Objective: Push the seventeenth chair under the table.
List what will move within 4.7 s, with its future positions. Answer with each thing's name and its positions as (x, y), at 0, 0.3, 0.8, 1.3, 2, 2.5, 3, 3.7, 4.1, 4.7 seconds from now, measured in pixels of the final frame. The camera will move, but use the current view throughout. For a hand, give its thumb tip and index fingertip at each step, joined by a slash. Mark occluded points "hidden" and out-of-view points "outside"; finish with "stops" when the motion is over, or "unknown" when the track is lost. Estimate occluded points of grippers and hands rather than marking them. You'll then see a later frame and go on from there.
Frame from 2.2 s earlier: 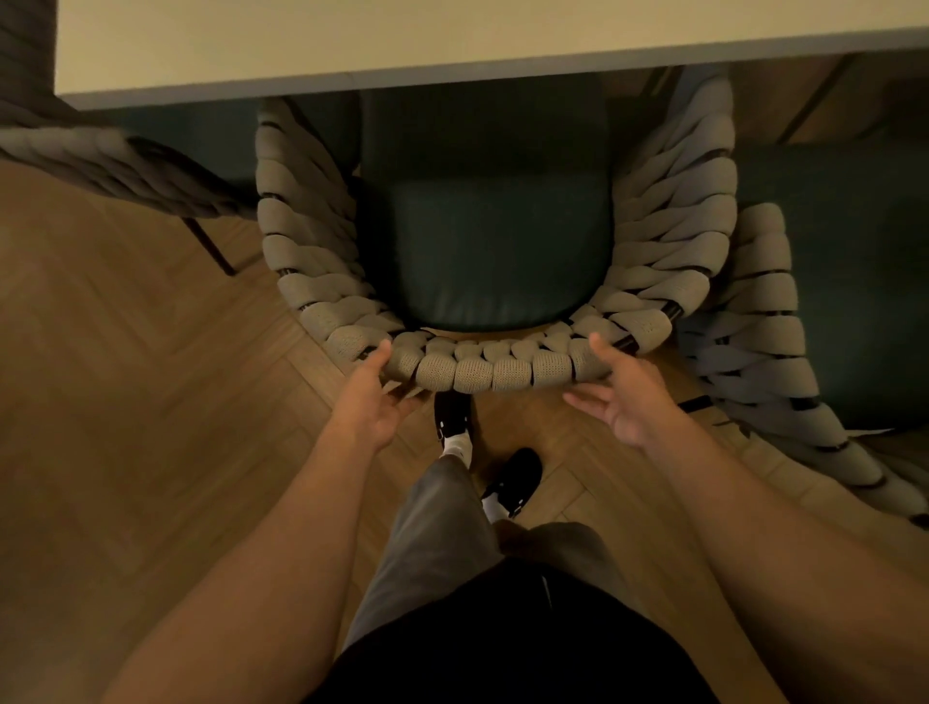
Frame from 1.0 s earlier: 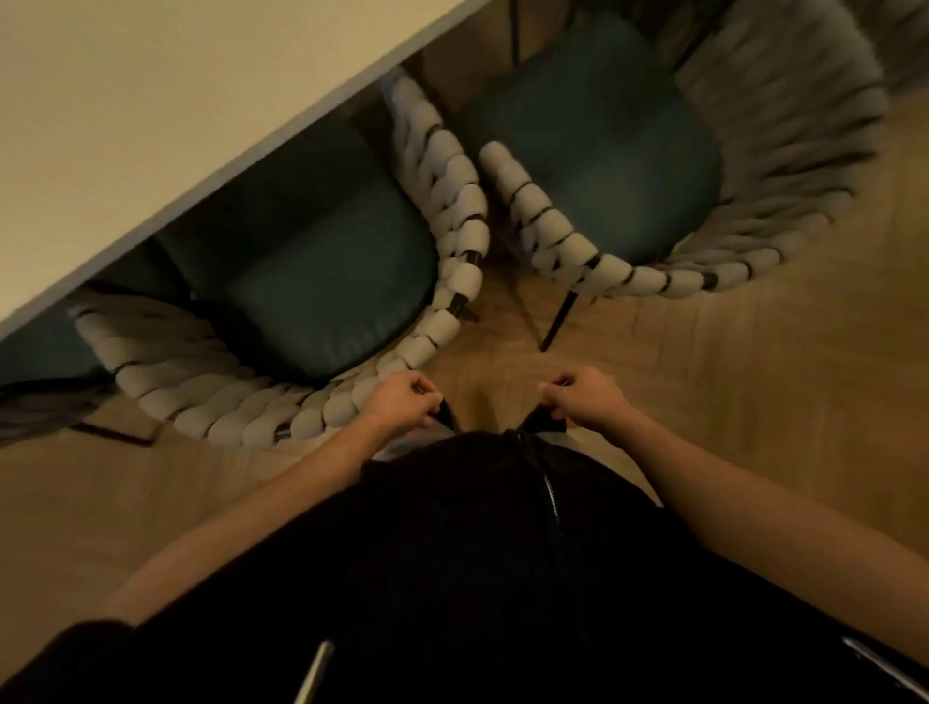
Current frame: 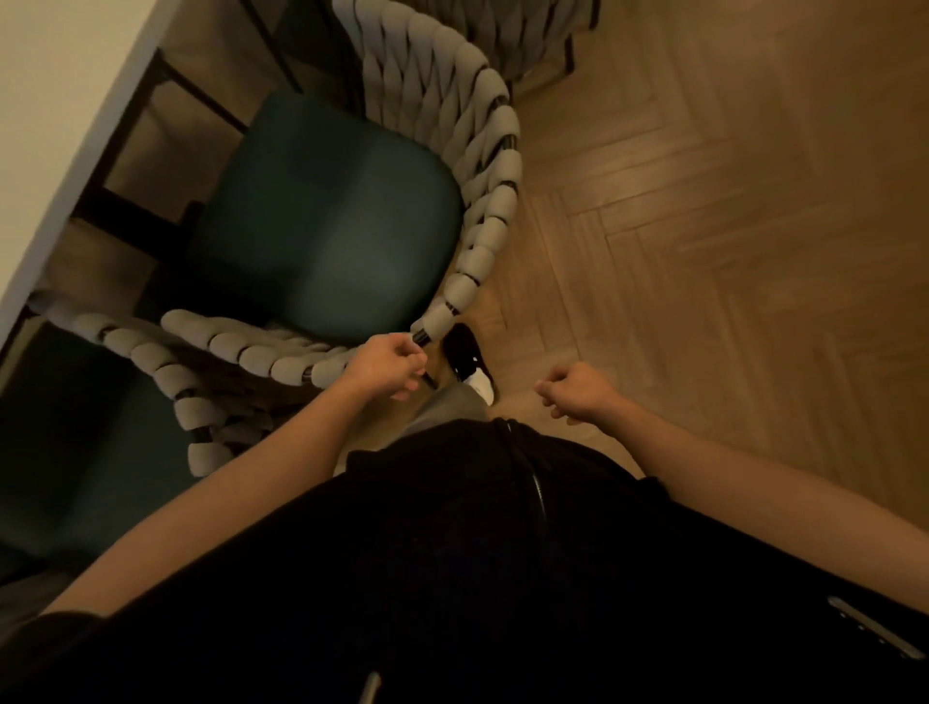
woven chair with dark green seat: (348, 232) (348, 232) (348, 232) (349, 225) (347, 223) (323, 213) (278, 199) (262, 180) (258, 175) (254, 167)
left hand: (421, 354)/(424, 359) (407, 301)/(412, 304) (404, 311)/(408, 314) (420, 327)/(448, 341) (431, 318)/(427, 329) (405, 309)/(401, 319) (343, 289)/(344, 304) (300, 277)/(304, 311) (353, 245)/(334, 231) (354, 238)/(333, 227)
right hand: (536, 382)/(542, 396) (531, 294)/(539, 309) (501, 204)/(516, 218) (481, 169)/(494, 187) (493, 184)/(489, 192) (467, 158)/(460, 165) (401, 147)/(404, 154) (371, 104)/(398, 81) (389, 154)/(372, 150) (386, 148)/(371, 146)

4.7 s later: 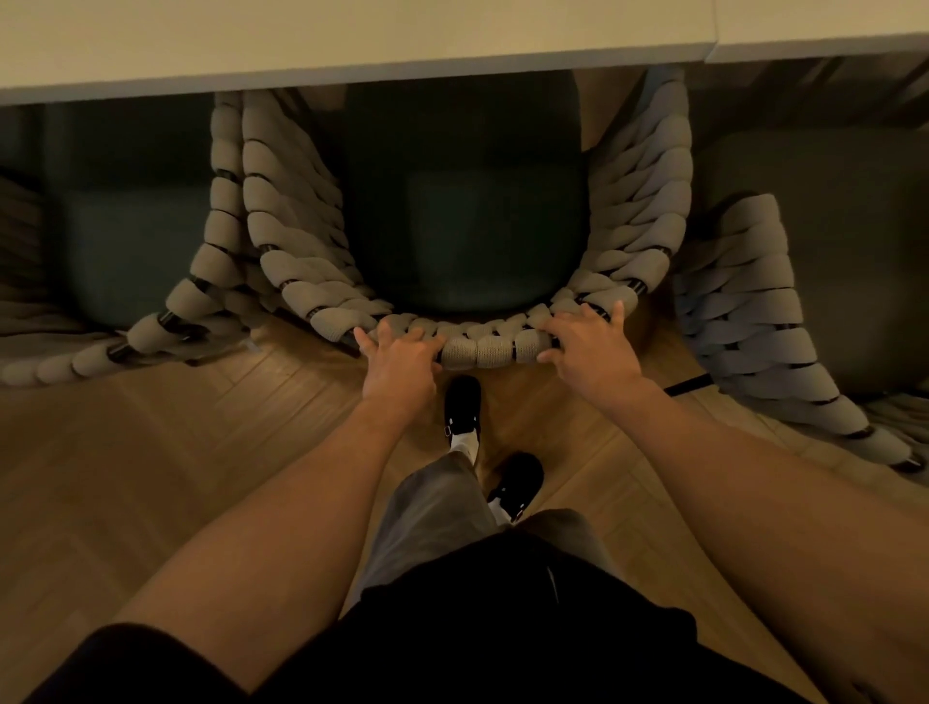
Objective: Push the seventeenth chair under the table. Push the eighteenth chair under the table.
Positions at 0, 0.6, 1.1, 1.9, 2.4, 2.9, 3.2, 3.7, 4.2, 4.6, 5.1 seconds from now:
woven chair with dark green seat: (467, 210) (467, 210) (471, 205) (475, 215) (478, 209) (478, 203) (478, 204) (494, 204) stops
left hand: (432, 362)/(439, 329) (375, 317)/(331, 307) (364, 301)/(321, 289) (366, 317)/(328, 298) (371, 307)/(331, 294) (377, 327)/(352, 310) (378, 325)/(357, 310) (476, 406)/(481, 405) (646, 492)/(643, 493) (782, 469)/(778, 469) (849, 429)/(807, 430)
right hand: (541, 351)/(540, 329) (619, 292)/(652, 307) (598, 290)/(628, 275) (600, 314)/(621, 301) (602, 303)/(629, 293) (583, 324)/(581, 324) (584, 322)/(585, 322) (639, 443)/(633, 443) (778, 595)/(775, 600) (888, 595)/(884, 602) outside

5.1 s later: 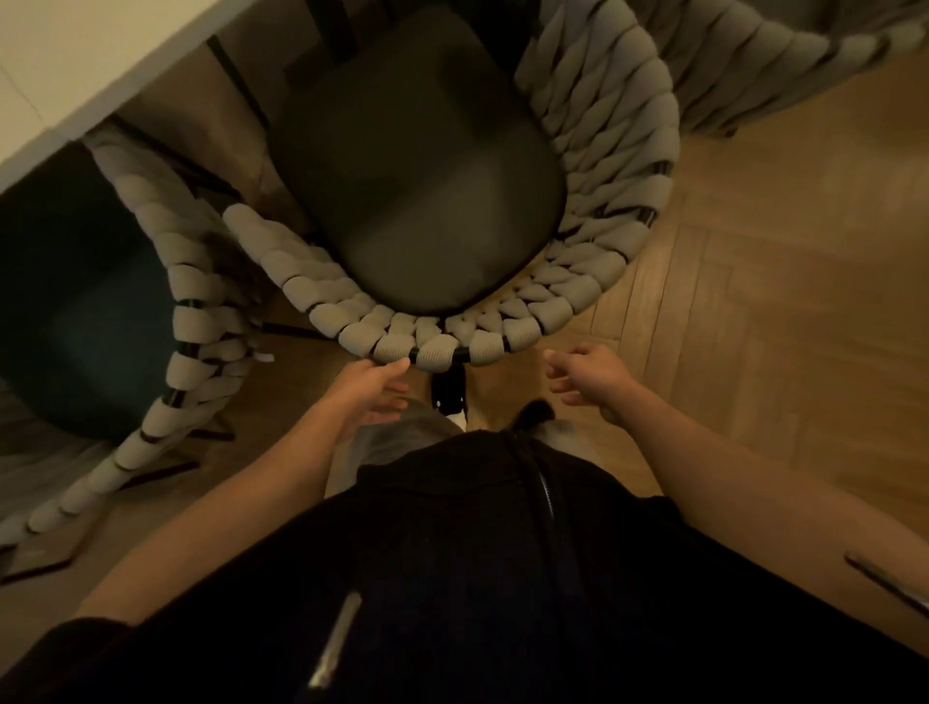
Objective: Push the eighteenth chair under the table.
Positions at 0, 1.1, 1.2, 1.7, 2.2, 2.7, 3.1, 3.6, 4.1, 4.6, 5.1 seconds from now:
woven chair with olive seat: (428, 181) (437, 188) (434, 187) (411, 158) (382, 136) (370, 118) (369, 112) (376, 111) (374, 109) (381, 103) (381, 103)
left hand: (408, 362)/(400, 373) (468, 338)/(453, 341) (465, 338)/(446, 341) (438, 304)/(419, 308) (396, 260)/(378, 266) (376, 235)/(356, 244) (366, 216)/(359, 232) (407, 237)/(393, 224) (411, 227)/(393, 218) (465, 183)/(466, 188) (642, 173)/(644, 177)
right hand: (547, 350)/(553, 361) (599, 237)/(593, 237) (595, 237)/(591, 234) (575, 188)/(574, 179) (525, 149)/(532, 145) (504, 126)/(512, 122) (515, 94)/(559, 72) (501, 165)/(494, 145) (500, 163)/(491, 144) (551, 152)/(535, 153) (751, 170)/(734, 177)

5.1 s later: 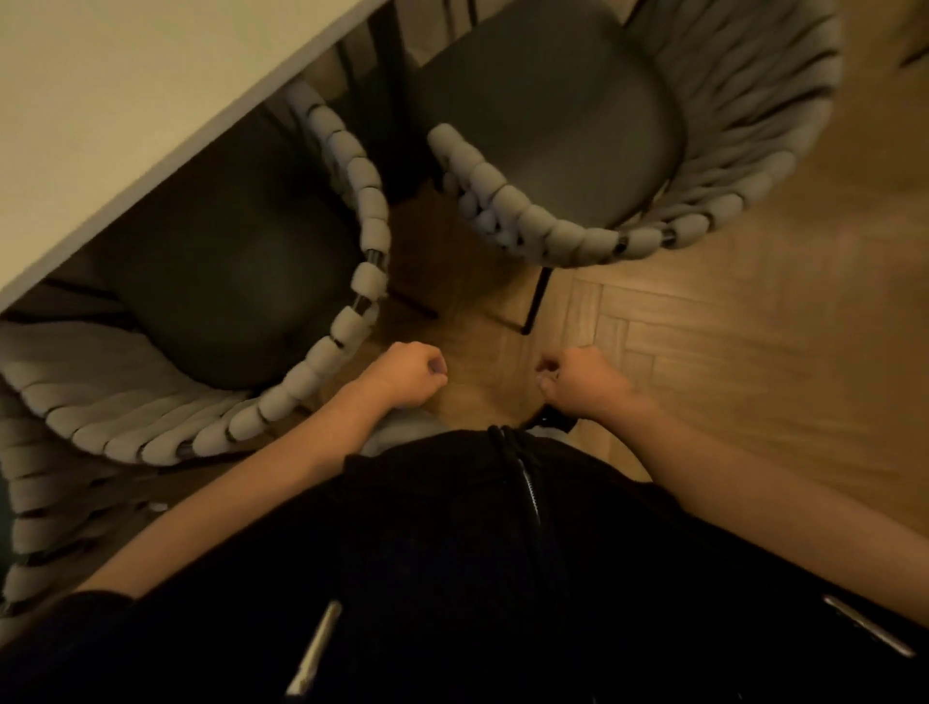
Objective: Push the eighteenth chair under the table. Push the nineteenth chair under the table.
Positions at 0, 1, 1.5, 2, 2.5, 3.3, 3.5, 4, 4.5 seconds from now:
woven chair with olive seat: (573, 131) (573, 131) (573, 131) (563, 134) (557, 135) (527, 120) (511, 111) (488, 96) (497, 80)
left hand: (444, 375)/(448, 376) (672, 204)/(677, 208) (662, 212)/(673, 210) (668, 221)/(654, 251) (665, 224)/(649, 232) (632, 196)/(606, 212) (610, 182)/(583, 200) (570, 137)/(541, 161) (638, 114)/(600, 102)
right hand: (540, 373)/(536, 369) (789, 245)/(773, 250) (805, 157)/(805, 172) (812, 90)/(798, 129) (779, 106)/(765, 122) (751, 82)/(745, 77) (721, 78)/(707, 81) (683, 37)/(670, 46) (706, 46)/(691, 14)

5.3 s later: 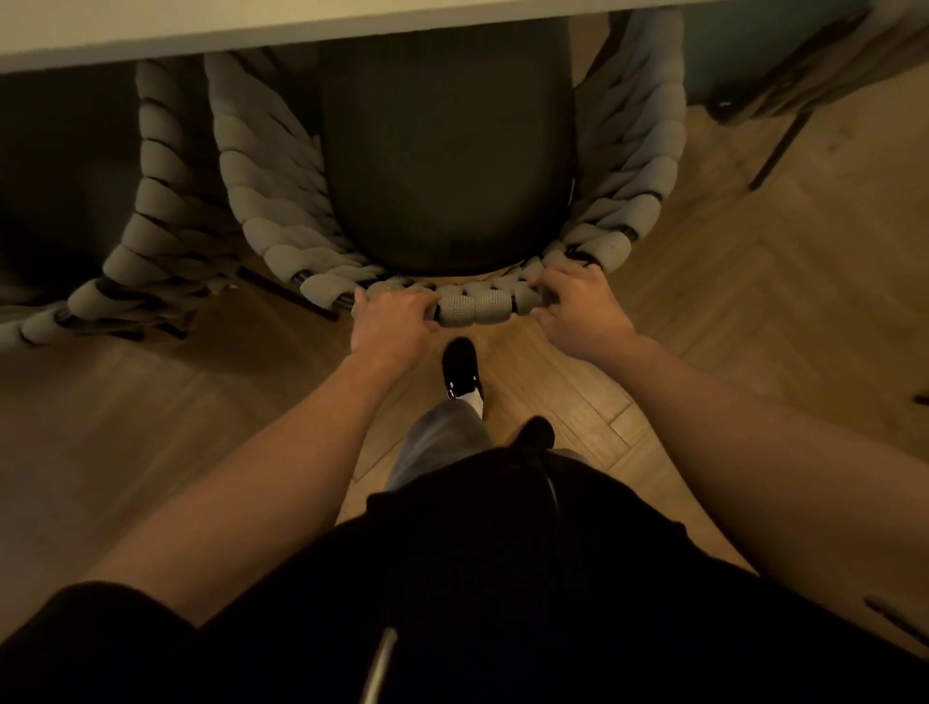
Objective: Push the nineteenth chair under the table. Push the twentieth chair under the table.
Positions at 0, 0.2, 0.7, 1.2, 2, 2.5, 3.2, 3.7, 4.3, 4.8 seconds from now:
woven chair with olive seat: (450, 167) (474, 174) stops
woven chair with teal seat: (762, 44) (762, 44) (762, 44) (762, 44) (762, 44) (762, 44) (762, 44) (762, 44) outside outside
left hand: (436, 315)/(439, 298) (433, 302)/(438, 306) (597, 294)/(587, 300) (776, 268)/(759, 272) outside outside outside outside outside outside
right hand: (530, 313)/(527, 289) (554, 312)/(550, 299) (665, 340)/(670, 329) (892, 342)/(876, 340) outside outside outside outside outside outside

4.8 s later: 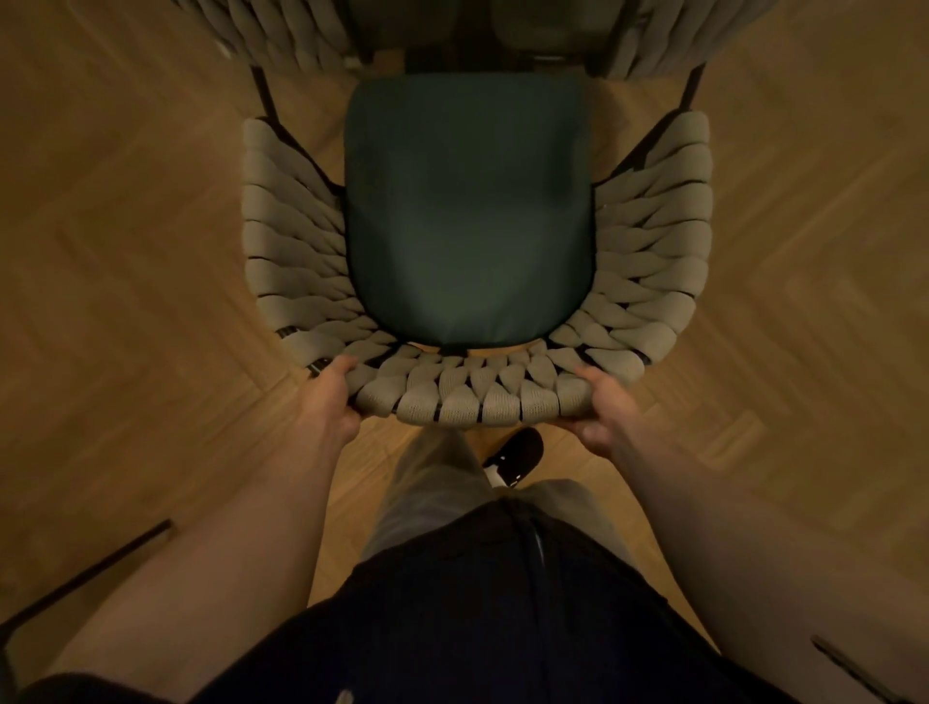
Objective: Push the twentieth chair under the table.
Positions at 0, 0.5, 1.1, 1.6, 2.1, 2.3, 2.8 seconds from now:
woven chair with teal seat: (470, 232) (472, 198) (479, 203) (484, 198) (487, 196) (488, 191) (492, 182)
left hand: (364, 361)/(355, 361) (371, 315)/(362, 321) (363, 321)/(336, 300) (359, 303)/(328, 287) (457, 359)/(461, 324) (456, 353)/(461, 321) (442, 339)/(441, 351)
right hand: (565, 368)/(569, 372) (577, 318)/(571, 324) (603, 330)/(622, 317) (606, 307)/(630, 320) (546, 357)/(531, 326) (545, 349)/(530, 320) (586, 347)/(575, 348)

